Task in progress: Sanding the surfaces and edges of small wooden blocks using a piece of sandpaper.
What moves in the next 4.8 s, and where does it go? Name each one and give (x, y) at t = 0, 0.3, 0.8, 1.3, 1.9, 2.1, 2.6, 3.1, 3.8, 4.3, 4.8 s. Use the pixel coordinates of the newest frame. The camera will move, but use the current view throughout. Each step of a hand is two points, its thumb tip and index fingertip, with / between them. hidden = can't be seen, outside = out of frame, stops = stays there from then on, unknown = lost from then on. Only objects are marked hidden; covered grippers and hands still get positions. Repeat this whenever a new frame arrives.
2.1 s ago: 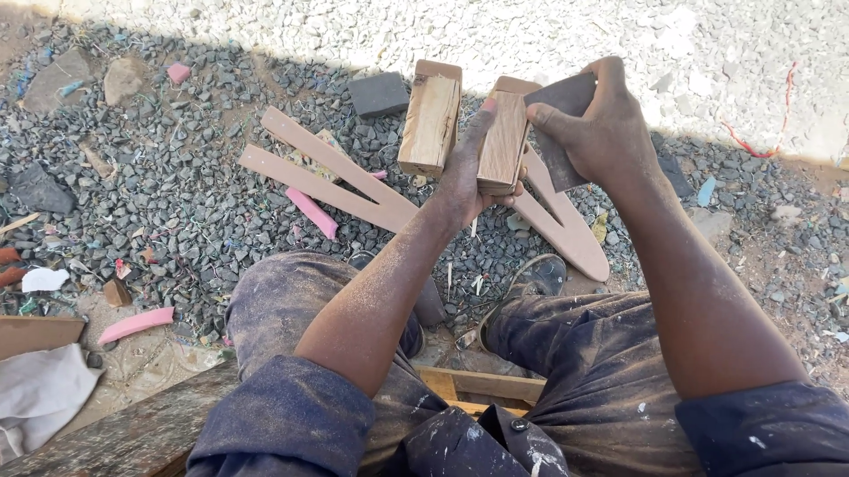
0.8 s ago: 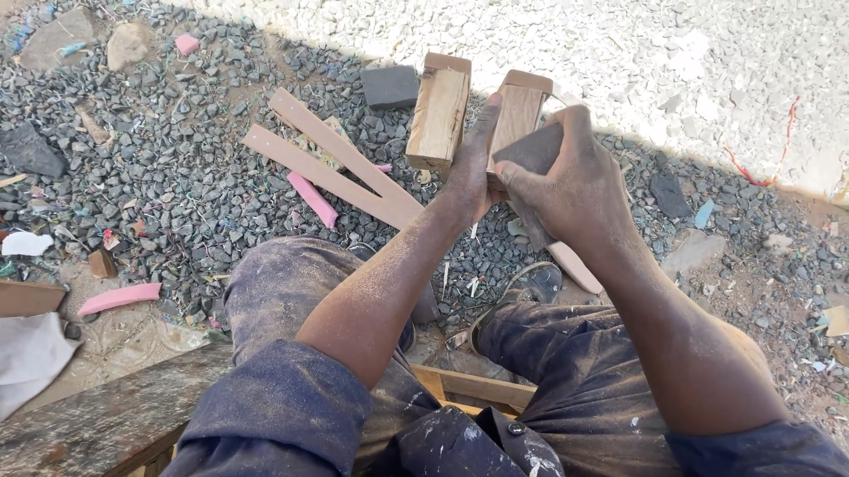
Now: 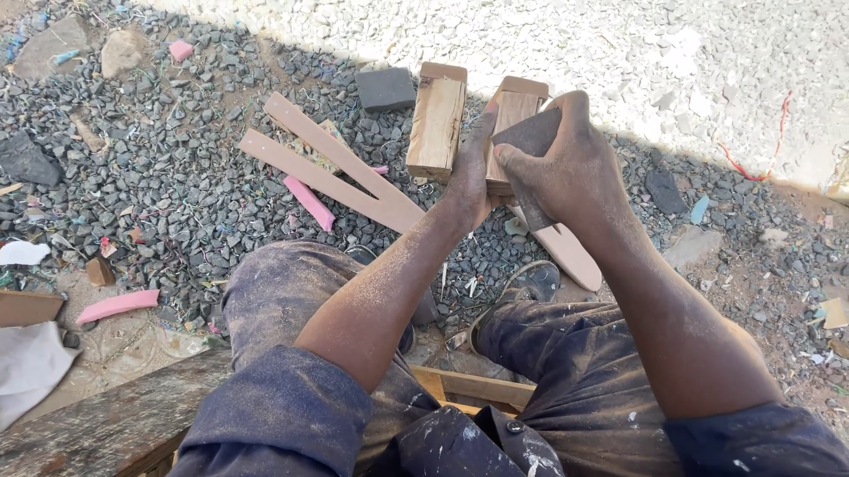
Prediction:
V-shaped wooden leg with two end blocks: (515, 111) (513, 113) (516, 112) (514, 119) (512, 118) (512, 126) (538, 159) (529, 139) (523, 154) (528, 157) (517, 133)
folded dark sandpaper: (531, 148) (529, 155) (530, 151) (527, 172) (531, 172) (550, 155) (600, 115) (556, 163) (540, 196) (579, 128) (595, 129)
left hand: (497, 91)/(520, 126) (494, 93)/(517, 127) (491, 106)/(517, 132) (492, 105)/(518, 125) (491, 101)/(524, 115) (491, 103)/(531, 138) (515, 129)/(543, 174) (519, 132)/(546, 167) (530, 140)/(562, 180) (519, 123)/(533, 140) (510, 112)/(539, 129)
right hand: (495, 153)/(547, 120) (492, 162)/(544, 125) (503, 153)/(547, 125) (497, 169)/(539, 131) (497, 174)/(537, 141) (515, 150)/(562, 118) (585, 123)/(593, 85) (540, 185)/(522, 170) (560, 188)/(524, 197) (583, 136)/(575, 119) (608, 95)/(613, 83)

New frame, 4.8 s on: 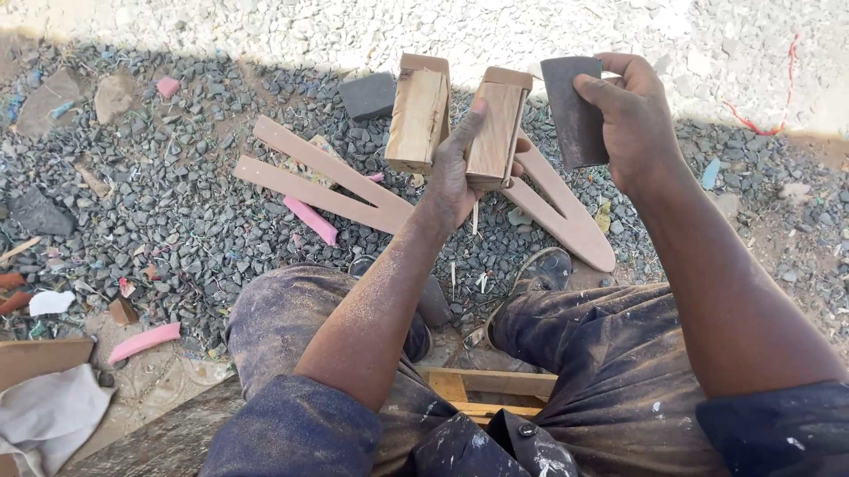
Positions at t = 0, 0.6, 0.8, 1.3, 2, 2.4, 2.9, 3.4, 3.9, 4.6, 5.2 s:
V-shaped wooden leg with two end blocks: (495, 129) (483, 121) (482, 117) (446, 106) (421, 102) (408, 91) (336, 77) (405, 135) (418, 171) (416, 171) (431, 182)
folded dark sandpaper: (576, 113) (567, 180) (556, 190) (526, 173) (492, 173) (507, 162) (539, 177) (555, 159) (560, 170) (506, 162) (509, 181)
left hand: (483, 109)/(518, 119) (470, 88)/(479, 103) (475, 76)/(476, 98) (469, 137)/(441, 108) (440, 124)/(416, 113) (428, 104)/(403, 104) (331, 64)/(328, 62) (388, 133)/(440, 119) (422, 151)/(456, 150) (393, 142)/(444, 157) (406, 150)/(458, 170)
right hand: (583, 76)/(589, 62) (532, 131)/(516, 101) (525, 141)/(512, 101) (502, 128)/(496, 122) (485, 140)/(465, 130) (498, 126)/(482, 119) (518, 149)/(512, 138) (539, 106)/(543, 65) (535, 123)/(534, 96) (492, 130)/(507, 107) (490, 131)/(510, 116)

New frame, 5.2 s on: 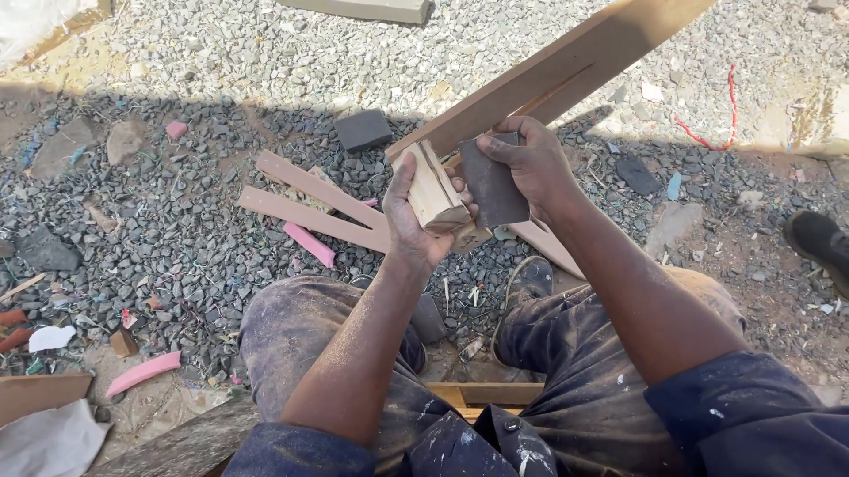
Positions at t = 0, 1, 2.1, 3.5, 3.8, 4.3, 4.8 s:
V-shaped wooden leg with two end blocks: (430, 184) (446, 181) (445, 206) (437, 207) (444, 209) stops
folded dark sandpaper: (495, 180) (520, 170) (510, 180) (426, 168) (437, 153) (440, 150) (444, 174)
left hand: (408, 158)/(451, 173) (420, 138)/(419, 156) (408, 165)/(442, 164) (391, 170)/(406, 177) (398, 174)/(412, 181) stops
right hand: (476, 138)/(492, 128) (499, 121)/(511, 114) (495, 156)/(493, 105) (417, 166)/(411, 161) (417, 160)/(413, 156) (414, 164)/(419, 146) (433, 171)/(420, 159)

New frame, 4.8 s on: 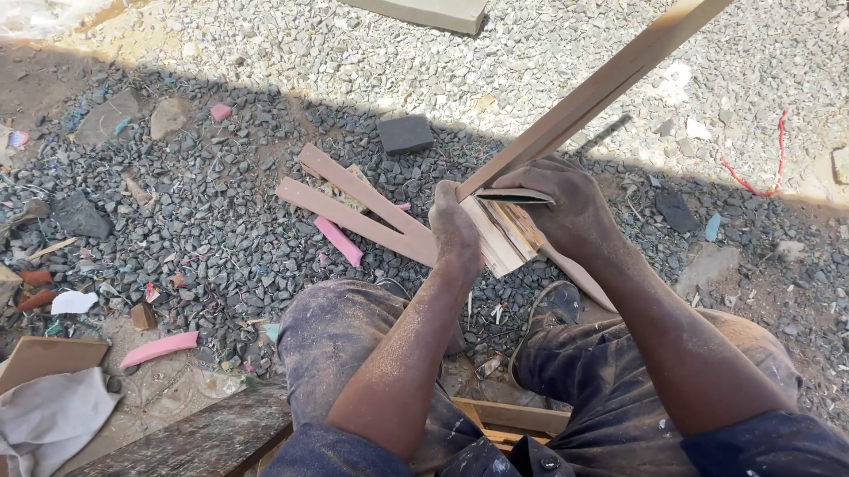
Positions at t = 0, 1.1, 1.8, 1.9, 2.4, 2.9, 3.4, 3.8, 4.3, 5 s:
folded dark sandpaper: (515, 197) (510, 202) (510, 189) (502, 196) (499, 206) (505, 194) (498, 209) (498, 203) (501, 201) (508, 198)
left hand: (458, 187)/(472, 196) (450, 190)/(462, 200) (448, 191)/(461, 200) (450, 192)/(462, 201) (448, 192)/(463, 200) (449, 192)/(462, 199) (452, 192)/(468, 198) (451, 189)/(471, 197) (450, 192)/(466, 198) (446, 196)/(457, 204)

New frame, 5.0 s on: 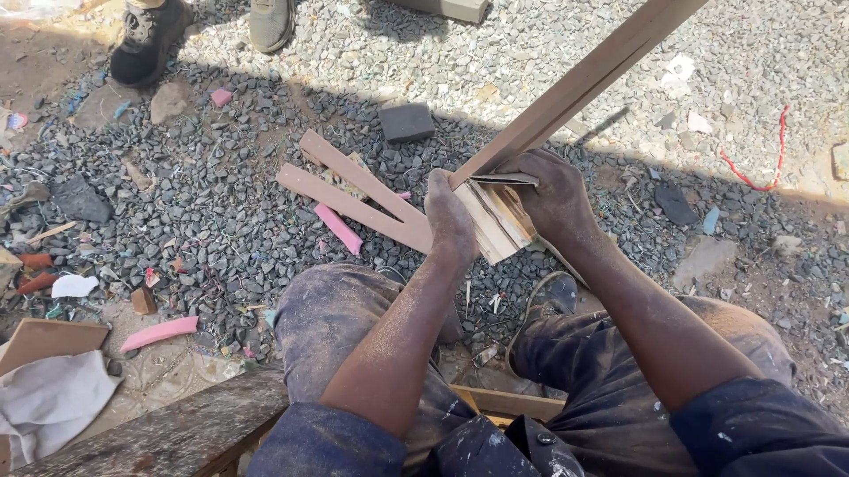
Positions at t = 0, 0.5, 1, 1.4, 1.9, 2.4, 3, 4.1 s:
folded dark sandpaper: (505, 180) (499, 179) (548, 164) (507, 180) (501, 183) (507, 184) (511, 173) (497, 178)
right hand: (497, 173)/(491, 168) (495, 176)/(491, 168) (520, 165)/(521, 155) (501, 174)/(494, 167) (493, 168)/(487, 164) (498, 169)/(491, 167) (500, 164)/(489, 161) (494, 171)/(490, 166)

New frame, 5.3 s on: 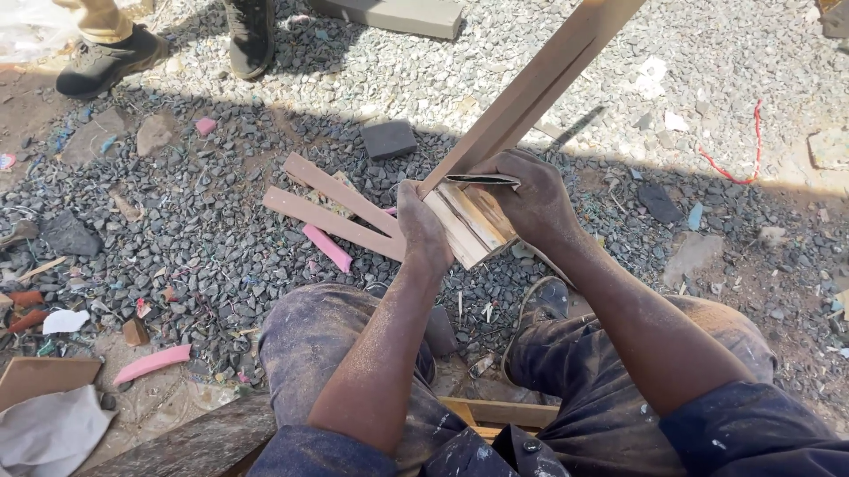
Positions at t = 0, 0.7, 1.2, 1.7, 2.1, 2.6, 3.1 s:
folded dark sandpaper: (483, 180) (466, 195) (471, 190) (470, 186) (467, 196) (466, 198) (481, 186)

